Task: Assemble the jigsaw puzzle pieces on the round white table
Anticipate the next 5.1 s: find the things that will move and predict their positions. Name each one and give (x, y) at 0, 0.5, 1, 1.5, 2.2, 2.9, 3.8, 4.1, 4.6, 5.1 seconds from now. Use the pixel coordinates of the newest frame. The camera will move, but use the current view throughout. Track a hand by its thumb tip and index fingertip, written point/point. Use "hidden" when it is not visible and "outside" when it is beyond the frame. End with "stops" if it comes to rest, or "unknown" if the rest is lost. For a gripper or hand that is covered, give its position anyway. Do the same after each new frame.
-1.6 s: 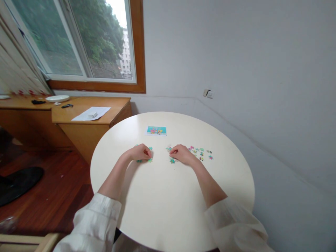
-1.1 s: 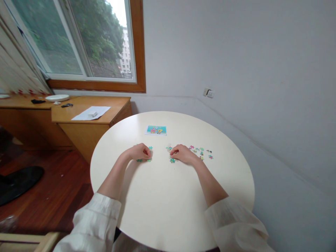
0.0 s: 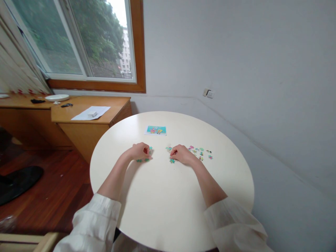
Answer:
pale green puzzle piece: hidden hidden hidden (165, 154) (162, 159) (152, 164) (147, 169) stops
dark green puzzle piece: (172, 161) (172, 161) (172, 161) (172, 161) (172, 161) (172, 161) (173, 157) (184, 154) (192, 158) (201, 164)
left hand: (150, 158)/(147, 157) (154, 154)/(153, 155) (155, 153)/(156, 155) (161, 151)/(160, 157) (161, 156)/(157, 161) (149, 162)/(149, 165) (148, 166)/(144, 168) (149, 165)/(144, 167) (148, 166)/(142, 164) (149, 160)/(142, 160)
right hand: (171, 158)/(170, 158) (171, 157)/(170, 157) (170, 154)/(170, 155) (165, 154)/(166, 153) (173, 156)/(173, 156) (174, 160)/(174, 160) (174, 159)/(176, 159) (182, 155)/(184, 154) (190, 157)/(191, 157) (201, 164)/(204, 164)

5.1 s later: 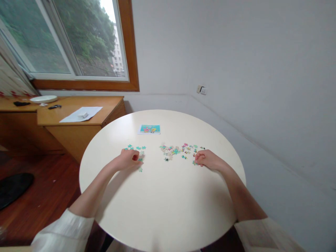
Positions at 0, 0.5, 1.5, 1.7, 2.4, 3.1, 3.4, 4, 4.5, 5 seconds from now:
teal patterned puzzle piece: hidden hidden hidden (163, 148) (168, 146) (192, 140) (190, 141) (191, 141) (185, 138) (163, 146)
left hand: (141, 162)/(133, 162) (140, 155)/(134, 158) (141, 150)/(146, 152) (142, 151)/(146, 153) (143, 149)/(144, 152) (143, 150)/(144, 153) (143, 150)/(143, 153) (143, 150)/(144, 152) (143, 149)/(144, 152) (146, 147)/(148, 150)
right hand: (194, 163)/(197, 162) (194, 164)/(199, 163) (162, 151)/(162, 149) (164, 149)/(163, 151) (170, 144)/(166, 145) (193, 139)/(190, 139) (191, 141)/(189, 141) (191, 143)/(191, 139) (184, 138)/(183, 138) (165, 148)/(163, 147)

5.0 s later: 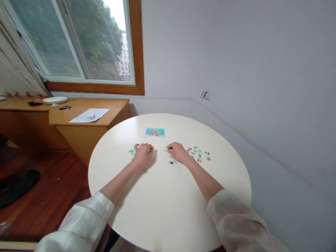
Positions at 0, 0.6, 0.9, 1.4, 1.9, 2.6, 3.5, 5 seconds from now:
teal patterned puzzle piece: (167, 149) (159, 148) (161, 152) (160, 152) (160, 151) (178, 143) (184, 147) hidden
left hand: (151, 150)/(153, 152) (159, 147)/(160, 146) (159, 150)/(159, 150) (159, 151)/(158, 151) (160, 152)/(160, 151) (159, 151)/(158, 151) (159, 152)/(158, 152) (156, 153)/(159, 154)
right hand: (169, 151)/(167, 150) (161, 151)/(159, 145) (161, 154)/(160, 147) (161, 153)/(161, 145) (160, 153)/(161, 148) (177, 142)/(177, 144) (184, 146)/(182, 148) (166, 154)/(166, 153)

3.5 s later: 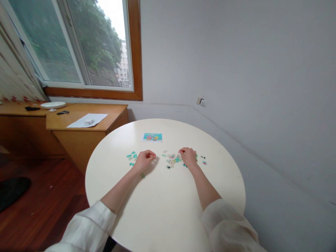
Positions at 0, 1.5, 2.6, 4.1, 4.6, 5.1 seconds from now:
light green puzzle piece: (164, 155) (161, 157) (157, 160) (151, 154) (148, 161) (147, 163)
left hand: (156, 157)/(155, 157) (153, 158)/(156, 159) (155, 161)/(158, 160) (149, 154)/(151, 153) (148, 159)/(147, 161) (146, 161)/(147, 162)
right hand: (181, 151)/(179, 153) (163, 159)/(163, 158) (159, 161)/(158, 162) (162, 157)/(159, 156) (167, 155)/(164, 154) (172, 156)/(169, 155)

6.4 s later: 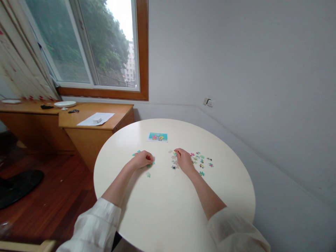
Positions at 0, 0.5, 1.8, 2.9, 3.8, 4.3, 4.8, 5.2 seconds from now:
blue-green puzzle piece: (175, 153) (182, 151) (186, 151) hidden (168, 156) (163, 157) (166, 155) (210, 151)
left hand: (151, 162)/(152, 163) (150, 162)/(151, 163) (150, 156)/(152, 158) (151, 154)/(152, 156) (154, 154)/(156, 156) (162, 160)/(161, 160) (163, 158)/(160, 163) (161, 156)/(158, 161)
right hand: (177, 152)/(173, 152) (183, 150)/(180, 150) (188, 152)/(184, 148) unknown

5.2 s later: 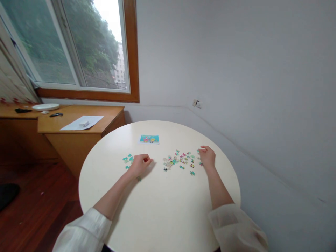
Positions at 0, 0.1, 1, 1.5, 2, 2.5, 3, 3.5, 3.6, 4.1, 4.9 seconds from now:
turquoise puzzle piece: (175, 160) (175, 160) (175, 160) (173, 161) (172, 160) (171, 156) (171, 156) (158, 161) (156, 162) (145, 156) (135, 155)
left hand: (152, 159)/(150, 164) (152, 159)/(149, 164) (151, 159)/(149, 164) (150, 159)/(148, 164) (150, 159)/(148, 164) (150, 159)/(148, 164) (150, 159)/(148, 164) (154, 160)/(155, 158) (155, 161)/(156, 160) (143, 155)/(144, 153) (134, 154)/(135, 153)
right hand: (199, 149)/(199, 147) (201, 150)/(201, 148) (176, 155)/(175, 154) (171, 162)/(169, 162) (172, 161)/(169, 162) (172, 155)/(170, 157) (171, 153)/(171, 154) (159, 160)/(160, 157) (157, 162)/(158, 159) (163, 159)/(163, 159) (168, 161)/(166, 162)

